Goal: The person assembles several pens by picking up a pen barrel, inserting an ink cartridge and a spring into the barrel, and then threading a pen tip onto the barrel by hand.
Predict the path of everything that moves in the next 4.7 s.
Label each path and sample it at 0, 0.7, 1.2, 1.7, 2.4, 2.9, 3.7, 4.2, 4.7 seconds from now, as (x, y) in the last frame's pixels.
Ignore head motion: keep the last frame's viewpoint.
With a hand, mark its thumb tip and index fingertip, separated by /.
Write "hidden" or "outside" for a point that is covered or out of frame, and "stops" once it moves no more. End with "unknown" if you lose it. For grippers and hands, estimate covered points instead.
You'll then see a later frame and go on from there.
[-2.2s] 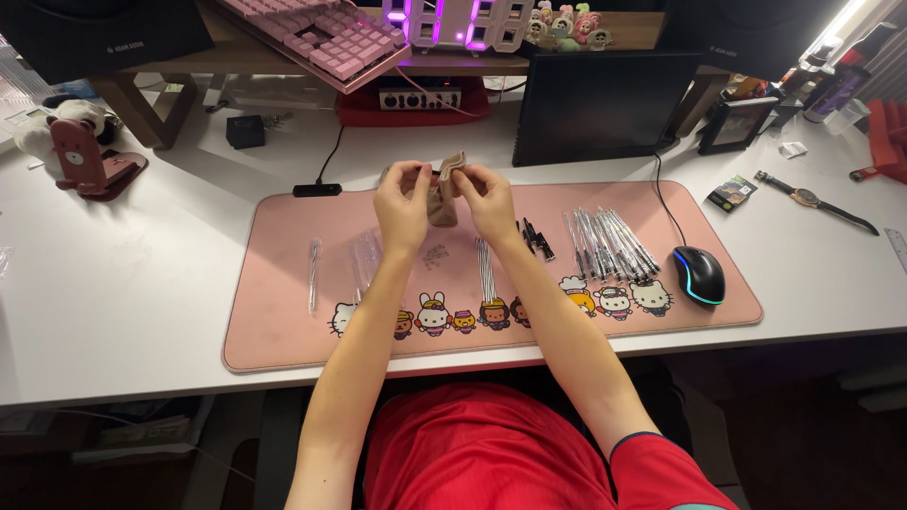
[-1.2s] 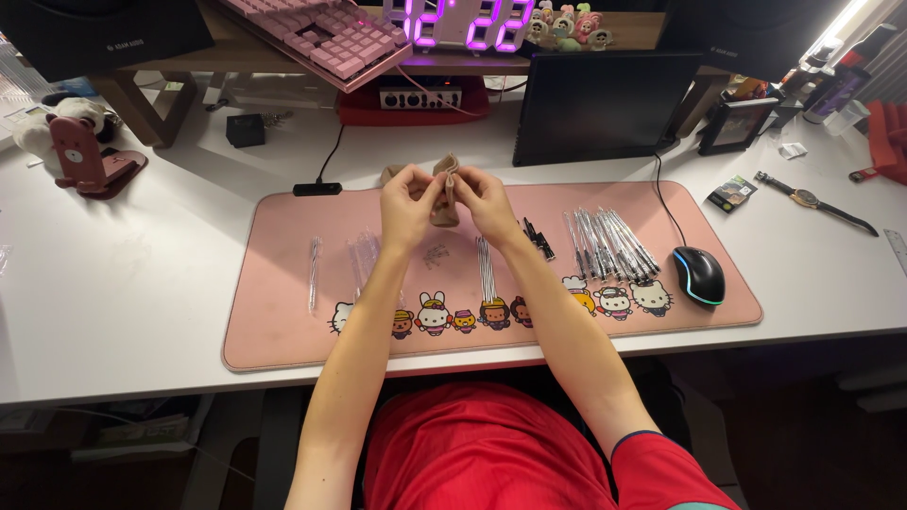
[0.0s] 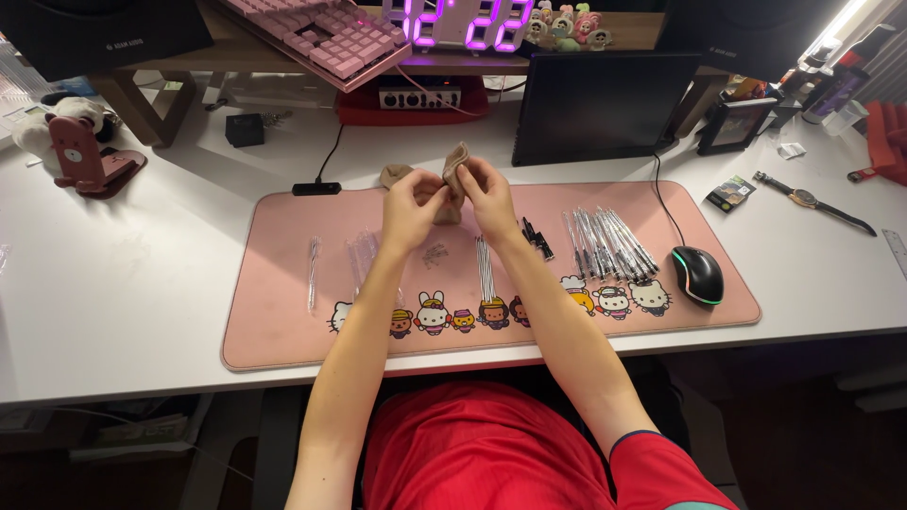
brown cloth: (449, 193) (443, 196) (446, 198) (447, 199) (449, 201) (446, 198) (429, 196) (403, 178) (403, 178)
small black pen part: hidden hidden hidden hidden hidden hidden (415, 152) (449, 162) (478, 153)
left hand: (448, 187)/(444, 179) (436, 175)/(434, 166) (441, 176)/(437, 169) (443, 179)/(441, 172) (448, 180)/(445, 173) (439, 173)/(436, 166) (402, 155)/(401, 159) (442, 175)/(438, 168) (358, 206)/(344, 195)
right hand: (457, 166)/(454, 161) (448, 174)/(444, 177) (453, 170)/(452, 176) (453, 171)/(453, 179) (454, 170)/(451, 179) (455, 164)/(455, 169) (431, 171)/(437, 154) (438, 172)/(435, 161) (481, 165)/(477, 162)

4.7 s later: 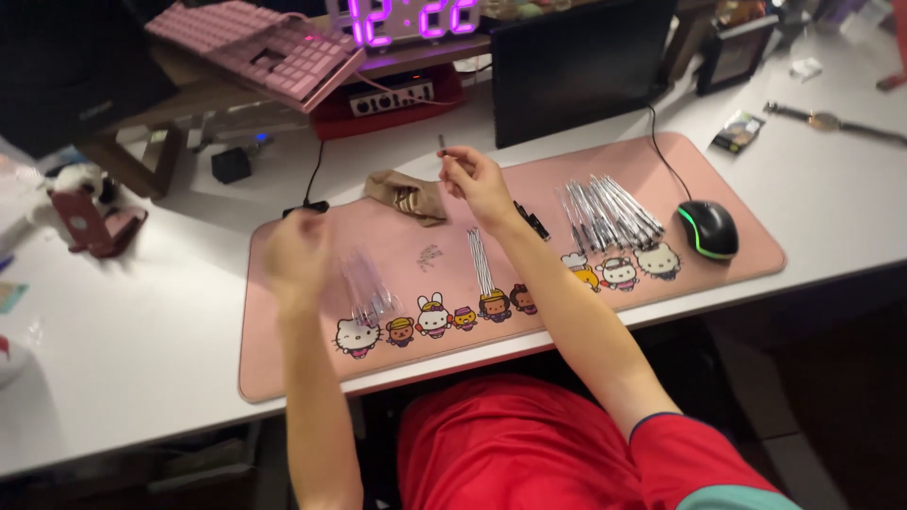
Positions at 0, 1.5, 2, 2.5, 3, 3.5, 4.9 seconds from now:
small black pen part: (441, 146) (438, 170) (435, 175) (437, 174) (433, 180) (422, 188) (431, 173)
left hand: (330, 221)/(315, 213) (422, 188)/(424, 186) (422, 193)/(425, 191) (424, 197)/(426, 195) (427, 200)/(426, 198) (422, 193)/(422, 193) (426, 203)/(432, 208)
right hand: (446, 157)/(441, 155) (445, 153)/(445, 145) (442, 155)/(439, 146) (444, 152)/(446, 147) (437, 158)/(440, 154) (419, 173)/(423, 168) (438, 159)/(438, 149)

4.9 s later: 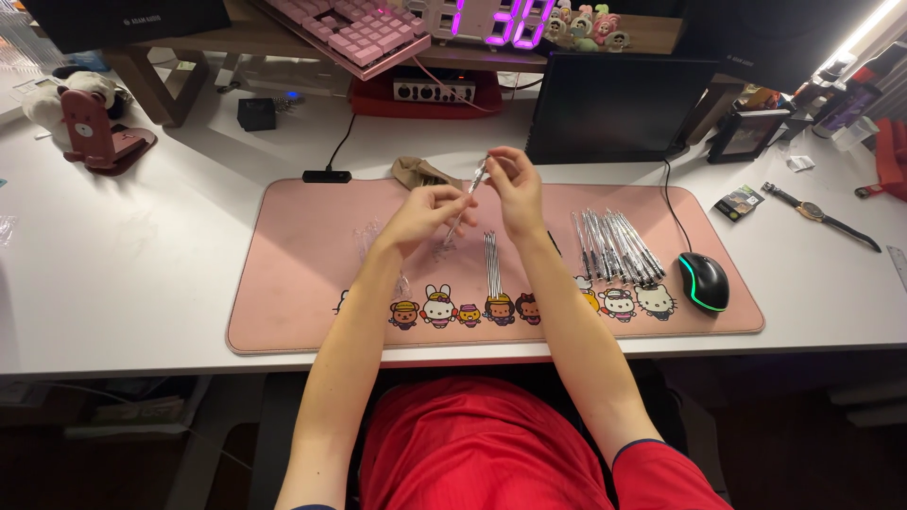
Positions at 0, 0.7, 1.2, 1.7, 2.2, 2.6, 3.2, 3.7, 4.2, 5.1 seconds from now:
small black pen part: (480, 171) (473, 162) (477, 161) (480, 159) (465, 170) (451, 196) (459, 193) (466, 188) (430, 224) (399, 151)
clear pen barrel: (465, 205) (460, 199) (461, 197) (460, 195) (432, 164) (431, 178) (434, 174) (440, 173) (451, 195) (429, 166)
left hand: (474, 198)/(476, 204) (474, 196)/(473, 203) (473, 196)/(473, 201) (468, 193)/(468, 199) (422, 158)/(422, 159) (425, 156)/(431, 166) (422, 158)/(426, 167) (433, 160)/(439, 167) (454, 175)/(464, 186) (441, 165)/(443, 167)
right hand: (488, 160)/(489, 150) (463, 176)/(479, 148) (470, 174)/(483, 145) (470, 175)/(486, 140) (475, 169)/(474, 163) (449, 206)/(439, 171) (474, 181)/(444, 175) (484, 172)/(451, 172) (477, 165)/(464, 159) (460, 179)/(454, 175)

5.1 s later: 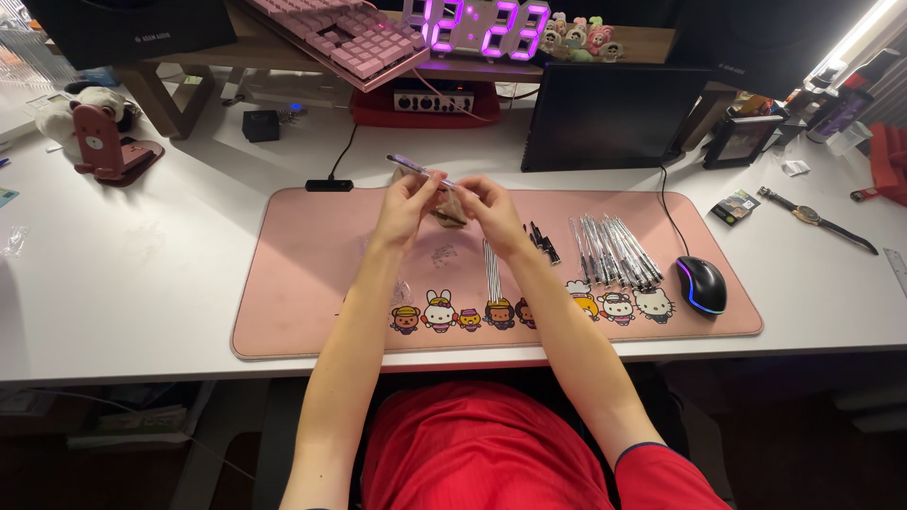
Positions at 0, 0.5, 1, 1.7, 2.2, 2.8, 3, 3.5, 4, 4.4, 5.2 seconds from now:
brown cloth: (445, 207) (445, 207) (445, 207) (445, 207) (445, 207) (445, 207) (445, 207) (445, 207) (445, 207) (439, 162) (507, 122)
small black pen part: (398, 160) (473, 163) (502, 165) (444, 226) (436, 201) (471, 189) (542, 216) hidden hidden hidden hidden
clear pen barrel: (428, 174) (457, 192) (473, 171) (444, 189) (466, 183) (496, 160) (539, 182) (584, 247) hidden hidden hidden
left hand: (440, 173)/(442, 175) (455, 189)/(470, 195) (438, 178)/(440, 172) (445, 182)/(454, 179) (440, 179)/(453, 185) (458, 193)/(459, 187) (450, 191)/(452, 187) (402, 161)/(410, 159) (360, 250)/(336, 262) (348, 266)/(332, 269) (449, 179)/(452, 162)
right hand: (458, 186)/(453, 183) (476, 174)/(461, 170) (492, 166)/(490, 170) (471, 176)/(455, 173) (483, 170)/(474, 167) (495, 163)/(487, 158) (534, 183)/(532, 176) (580, 245)/(592, 230) (515, 219)/(517, 203) (423, 191)/(431, 172) (470, 171)/(470, 164)

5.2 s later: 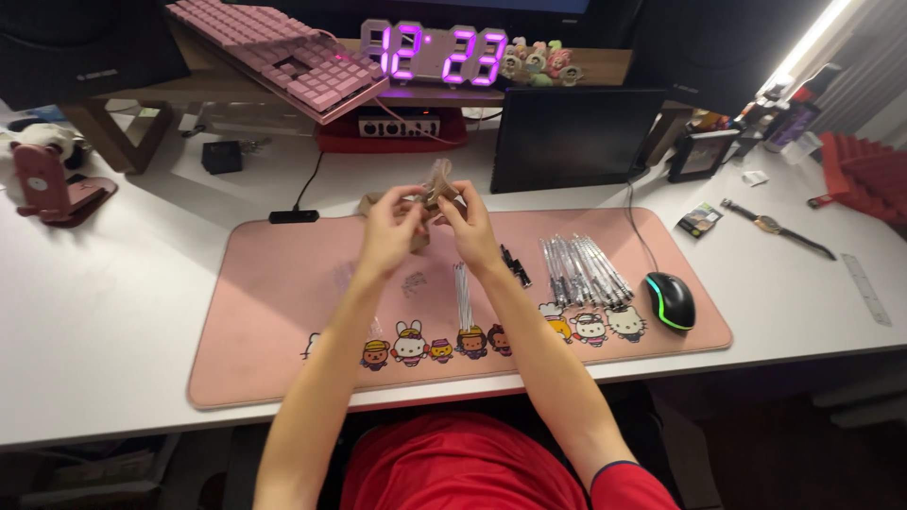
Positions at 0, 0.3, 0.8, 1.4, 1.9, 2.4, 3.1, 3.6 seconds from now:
brown cloth: (429, 201) (428, 216) (433, 212) (436, 213) (440, 212) (442, 211) (434, 218) (424, 226)
clear pen barrel: (427, 190) (427, 191) (436, 194) (447, 189) (450, 196) (439, 203) (426, 199) (395, 197)
left hand: (418, 207)/(421, 189) (418, 209)/(417, 201) (434, 222)/(422, 209) (429, 216)/(431, 222) (434, 219)/(422, 220) (421, 209)/(417, 218) (408, 199)/(407, 193) (402, 193)/(412, 195)
right hand: (439, 198)/(438, 191) (434, 198)/(427, 193) (432, 197)/(430, 202) (435, 196)/(431, 195) (447, 189)/(442, 186) (468, 181)/(463, 177) (462, 184)/(458, 179) (449, 194)/(439, 190)

